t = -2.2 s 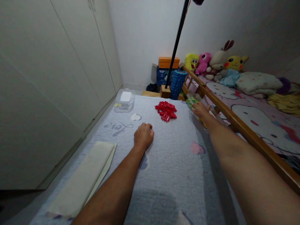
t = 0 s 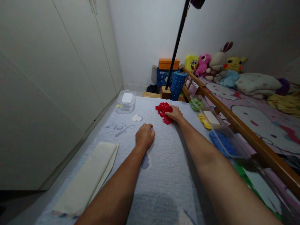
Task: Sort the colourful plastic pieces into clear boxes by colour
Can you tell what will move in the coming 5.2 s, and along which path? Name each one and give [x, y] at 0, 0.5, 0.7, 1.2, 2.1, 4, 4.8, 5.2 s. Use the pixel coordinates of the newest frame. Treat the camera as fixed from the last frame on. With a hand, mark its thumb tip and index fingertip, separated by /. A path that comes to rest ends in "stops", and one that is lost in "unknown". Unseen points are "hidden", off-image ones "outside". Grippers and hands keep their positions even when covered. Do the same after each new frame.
pile of red plastic pieces: [165, 112] [164, 116] [164, 124] [164, 125] [165, 137] [164, 140] [166, 144] [165, 144]
left hand: [152, 130]/[152, 128] [153, 126]/[151, 124] [152, 124]/[151, 122] [152, 125]/[151, 123] [152, 124]/[151, 123] [151, 124]/[150, 122] [154, 125]/[154, 122] [153, 125]/[153, 121]
right hand: [165, 113]/[168, 106] [164, 127]/[162, 121] [160, 130]/[158, 129] [161, 110]/[167, 103] [162, 129]/[160, 128] [156, 126]/[156, 127] [161, 116]/[159, 115] [154, 120]/[153, 121]

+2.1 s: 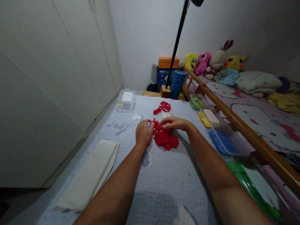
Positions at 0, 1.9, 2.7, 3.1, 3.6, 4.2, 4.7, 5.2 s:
pile of red plastic pieces: [165, 135] [165, 138] [166, 142] [165, 142] [167, 148] [168, 152] stops
left hand: [152, 123]/[151, 121] [151, 122]/[150, 120] [155, 124]/[155, 120] [153, 124]/[153, 119] [164, 129]/[164, 124] [173, 131]/[174, 128] [167, 130]/[167, 126] [173, 134]/[175, 131]
right hand: [162, 127]/[160, 127] [156, 125]/[157, 126] [161, 114]/[159, 114] [154, 119]/[153, 120] [166, 132]/[164, 133] [179, 134]/[176, 129] [177, 135]/[171, 131] [177, 135]/[173, 130]

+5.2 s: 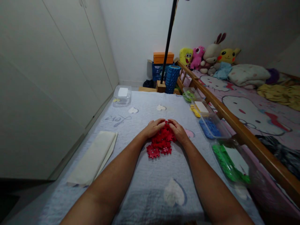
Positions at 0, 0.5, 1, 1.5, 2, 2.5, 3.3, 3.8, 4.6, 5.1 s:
pile of red plastic pieces: [161, 140] [161, 139] [164, 137] [166, 136] [163, 137] stops
clear hinged box with white label: [122, 96] [122, 96] [122, 96] [122, 96] [122, 96] [122, 95] [128, 102] [138, 116] [139, 121] [140, 126]
left hand: [165, 123]/[167, 121] [160, 140]/[157, 122] [162, 158]/[159, 128] [166, 145]/[162, 124] [135, 112]/[133, 104] [131, 109]/[131, 104] [133, 117]/[135, 110] [143, 141]/[146, 133] [146, 133]/[136, 121] [147, 138]/[136, 127]
right hand: [169, 124]/[166, 120] [170, 123]/[167, 121] [171, 122]/[167, 121] [173, 121]/[170, 122] [175, 121]/[172, 120] [174, 121]/[171, 121] [174, 121]/[171, 121] [170, 124]/[168, 123] [177, 123]/[175, 120] [153, 118]/[152, 114]

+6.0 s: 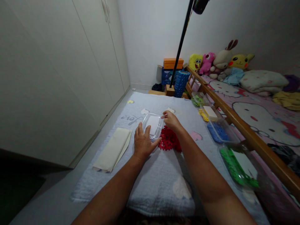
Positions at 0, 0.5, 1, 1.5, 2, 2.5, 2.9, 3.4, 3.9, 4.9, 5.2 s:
left hand: [159, 138]/[150, 127] [159, 137]/[150, 126] [158, 137]/[150, 126] [157, 135]/[149, 126] [156, 133]/[148, 126] [146, 125]/[145, 123] [122, 118]/[136, 121] [138, 126]/[138, 128] [139, 128]/[138, 129] [150, 132]/[148, 126] [150, 132]/[150, 128]
right hand: [164, 121]/[161, 115] [164, 125]/[161, 114] [162, 125]/[161, 115] [161, 125]/[161, 116] [160, 125]/[162, 117] [161, 127]/[161, 122] [162, 126]/[161, 122] [161, 126]/[161, 122] [156, 140]/[154, 136] [164, 135]/[161, 130] [181, 127]/[181, 123]

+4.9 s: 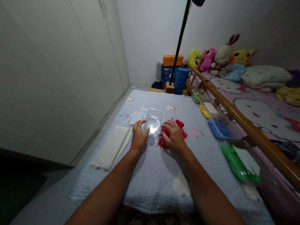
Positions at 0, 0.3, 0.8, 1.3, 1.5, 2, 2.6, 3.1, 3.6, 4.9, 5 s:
red plastic piece: hidden hidden [180, 122] [176, 121] [167, 123] [158, 134] [154, 137] stops
red plastic piece: hidden hidden hidden hidden hidden hidden hidden [178, 125] [174, 123] [156, 131] [156, 131]
left hand: [149, 129]/[147, 122] [149, 129]/[149, 125] [145, 132]/[148, 125] [145, 133]/[149, 123] [145, 133]/[150, 124] [148, 132]/[151, 125] [145, 131]/[148, 124] [149, 133]/[150, 125] [152, 134]/[151, 125] [151, 129]/[151, 127] [150, 129]/[151, 127]
right hand: [163, 132]/[160, 127] [181, 124]/[181, 119] [182, 124]/[180, 124] [178, 124]/[175, 122] [171, 126]/[167, 124] [163, 134]/[159, 132] [181, 124]/[179, 122] [177, 128]/[175, 125] [176, 126]/[174, 125] [157, 135]/[155, 133] [156, 136]/[154, 134]

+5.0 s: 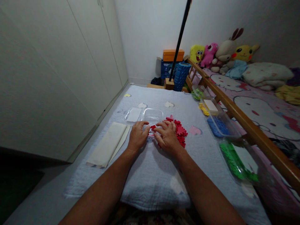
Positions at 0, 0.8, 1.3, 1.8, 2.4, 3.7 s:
red plastic piece: hidden hidden [178, 127] [176, 126] [155, 130] [153, 131]
left hand: [148, 126]/[149, 124] [149, 126]/[150, 124] [144, 122]/[144, 118] [144, 124]/[144, 119] stops
right hand: [154, 133]/[152, 131] [167, 125]/[164, 124] [175, 129]/[175, 125] [171, 129]/[174, 123] [155, 134]/[155, 130] [158, 134]/[155, 135]

